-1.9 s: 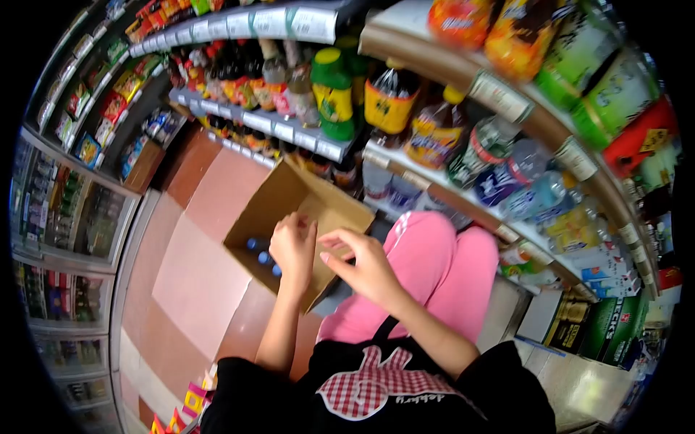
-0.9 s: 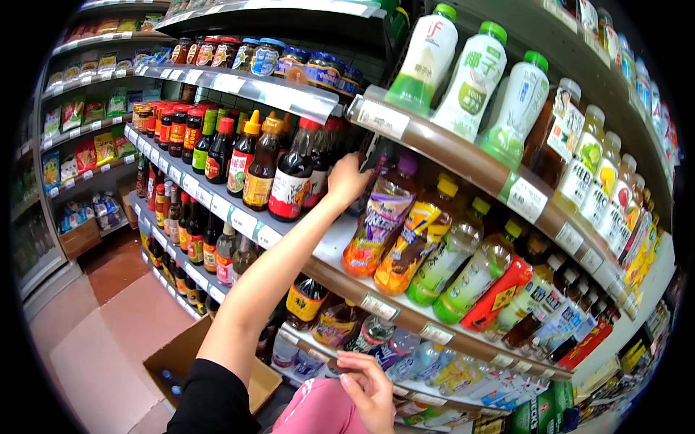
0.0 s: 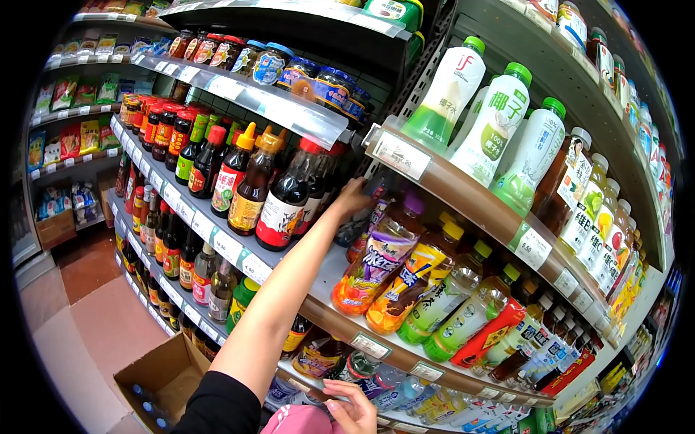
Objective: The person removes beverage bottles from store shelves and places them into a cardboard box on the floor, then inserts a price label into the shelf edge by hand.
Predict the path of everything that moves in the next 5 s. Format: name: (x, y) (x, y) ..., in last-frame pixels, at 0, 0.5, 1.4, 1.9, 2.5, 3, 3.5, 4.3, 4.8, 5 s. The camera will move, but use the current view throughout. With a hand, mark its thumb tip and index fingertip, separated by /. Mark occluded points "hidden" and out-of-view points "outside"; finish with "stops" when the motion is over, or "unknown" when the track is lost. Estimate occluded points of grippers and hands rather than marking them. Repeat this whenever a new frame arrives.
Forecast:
clear water bottle with blue cap: (354, 220) (355, 223) (381, 213) (365, 236) (388, 295) (426, 387) (218, 415) (189, 425) outside outside
left hand: (374, 204)/(368, 187) (378, 205)/(368, 182) (382, 203)/(364, 185) (355, 219)/(351, 203) (352, 246)/(360, 223) (344, 243)/(368, 218) (219, 397)/(222, 378) (187, 427)/(186, 420) (184, 433)/(182, 426) outside/(182, 427)
right hand: (326, 403)/(328, 383) (324, 401)/(326, 382) (319, 412)/(318, 392) (318, 419)/(317, 400) (319, 430)/(319, 411) outside/(308, 426) outside outside/(211, 433) outside outside

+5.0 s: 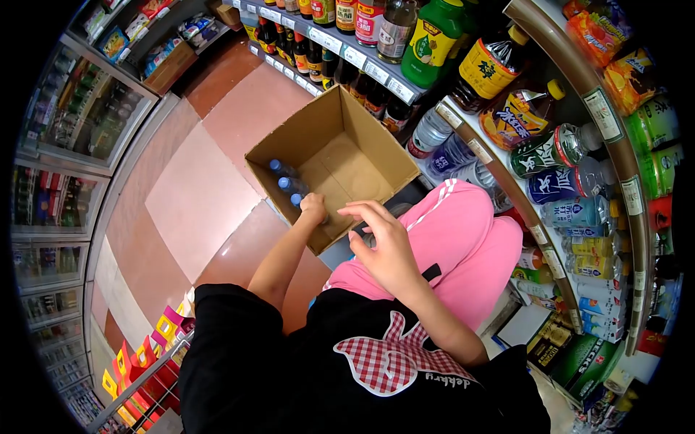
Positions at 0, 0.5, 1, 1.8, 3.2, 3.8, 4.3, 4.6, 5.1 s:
iced tea bottle with purple cap: (597, 33) (597, 33) (597, 33) (597, 33) hidden hidden (372, 114) (352, 148) (325, 161)
left hand: (320, 212)/(319, 204) (319, 212)/(315, 206) (338, 192)/(337, 187) unknown
right hand: (352, 234)/(343, 212) (355, 234)/(346, 212) (375, 221)/(374, 198) (561, 200)/(568, 169) (565, 193)/(572, 163) (559, 199)/(567, 169) (493, 210)/(499, 173) (426, 214)/(426, 178) (384, 214)/(384, 183)

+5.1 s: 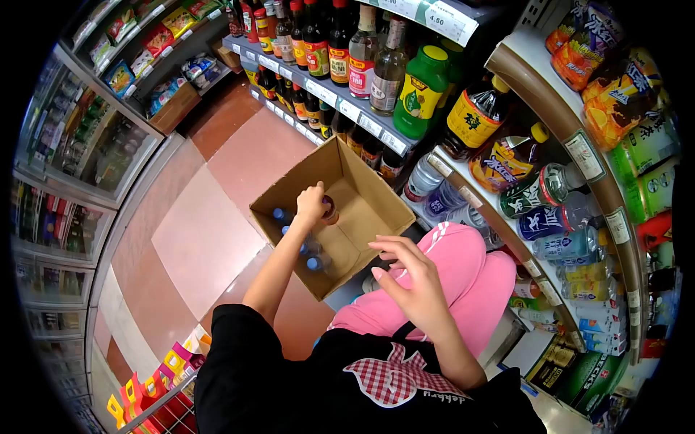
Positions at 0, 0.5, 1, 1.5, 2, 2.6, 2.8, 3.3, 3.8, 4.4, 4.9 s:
iced tea bottle with purple cap: (326, 209) (306, 210) (306, 210) (307, 208) (301, 207) stops
brown snack in clear wrapper: hidden hidden hidden hidden hidden hidden hidden hidden hidden (521, 328) (507, 356)
left hand: (328, 207)/(319, 191) (306, 206)/(299, 197) (303, 205)/(297, 196) (306, 198)/(300, 192) (344, 174)/(338, 177) (411, 183)/(400, 184) (441, 95)/(437, 72) unknown
right hand: (376, 272)/(376, 245) (381, 257)/(382, 236) (382, 249)/(383, 230) (383, 252)/(384, 232) (391, 260)/(395, 232) (439, 263)/(448, 272) (459, 270)/(465, 274) (458, 274)/(464, 274) (468, 269)/(472, 269) (538, 319)/(545, 308) (523, 338)/(519, 341)

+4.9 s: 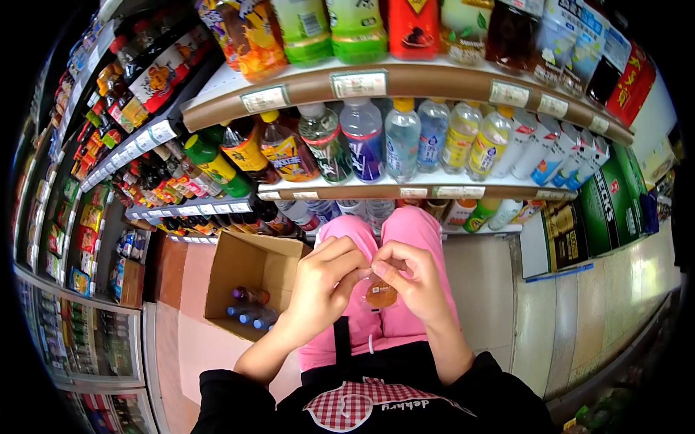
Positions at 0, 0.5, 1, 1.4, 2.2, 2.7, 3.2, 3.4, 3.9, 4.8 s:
brown snack in clear wrapper: (380, 293) (399, 308) (404, 294) (413, 285) (391, 293) (393, 381) hidden hidden hidden (358, 293)
left hand: (365, 272)/(363, 269) (381, 296)/(389, 293) (379, 309)/(376, 310) (369, 309)/(361, 308) (366, 305)/(352, 311) (349, 371)/(337, 373) (353, 400)/(345, 412) (353, 401)/(349, 409) (352, 402)/(343, 408) (343, 302)/(332, 294)
right hand: (371, 265)/(373, 271) (394, 275)/(392, 283) (423, 266)/(419, 273) (451, 264)/(445, 269) (377, 310)/(379, 294) (378, 359)/(380, 354) (372, 380)/(373, 390) (370, 379)/(372, 388) (379, 372)/(380, 377) (349, 300)/(350, 287)

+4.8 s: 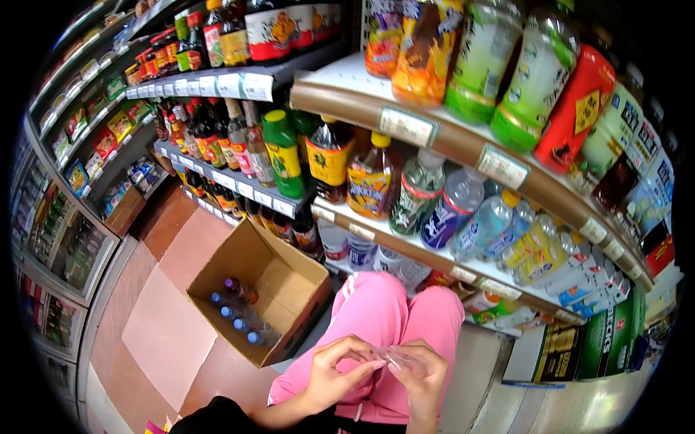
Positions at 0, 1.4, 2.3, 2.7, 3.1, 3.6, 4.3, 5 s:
iced tea bottle with purple cap: (384, 38) (384, 38) (384, 38) (384, 38) (384, 38) (384, 38) (382, 19) (368, 22)
brown snack in clear wrapper: (397, 359) (261, 257) (229, 52) (225, 53) hidden hidden hidden hidden
left hand: (380, 364)/(373, 353) (244, 257)/(242, 254) (220, 58)/(218, 55) (212, 65)/(204, 50) (292, 63)/(283, 32) (390, 6)/outside outside (388, 31)/outside
right hand: (387, 364)/(392, 351) (348, 332)/(354, 312) (367, 322)/(371, 301) (368, 322)/(372, 303) (351, 302)/(357, 280) (398, 264)/(408, 220) (414, 249)/(425, 211) outside

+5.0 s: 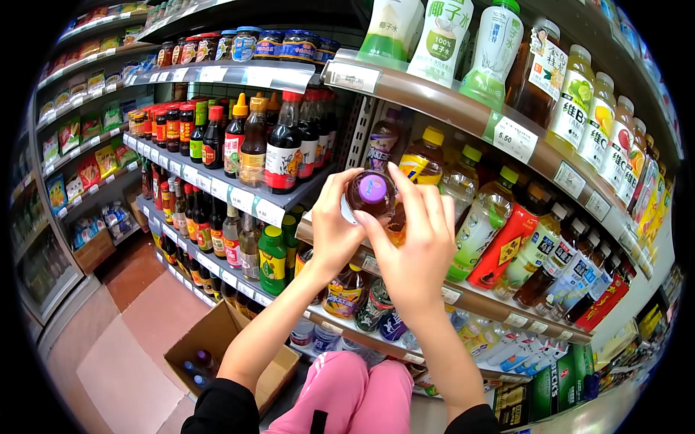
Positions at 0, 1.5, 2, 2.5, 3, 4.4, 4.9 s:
iced tea bottle with purple cap: (370, 197) (228, 353) (233, 362) (229, 370) (222, 369) stops
left hand: (384, 216)/(360, 172) (236, 330)/(227, 315) (236, 346)/(230, 335) (226, 367)/(218, 363) (215, 369)/(207, 366) (224, 350)/(215, 347) (253, 305)/(248, 302)
right hand: (370, 215)/(395, 172) (225, 325)/(240, 313) (229, 341)/(236, 336) (259, 370)/(258, 362) (274, 384)/(273, 376) (265, 382)/(261, 371) (292, 353)/(290, 331)

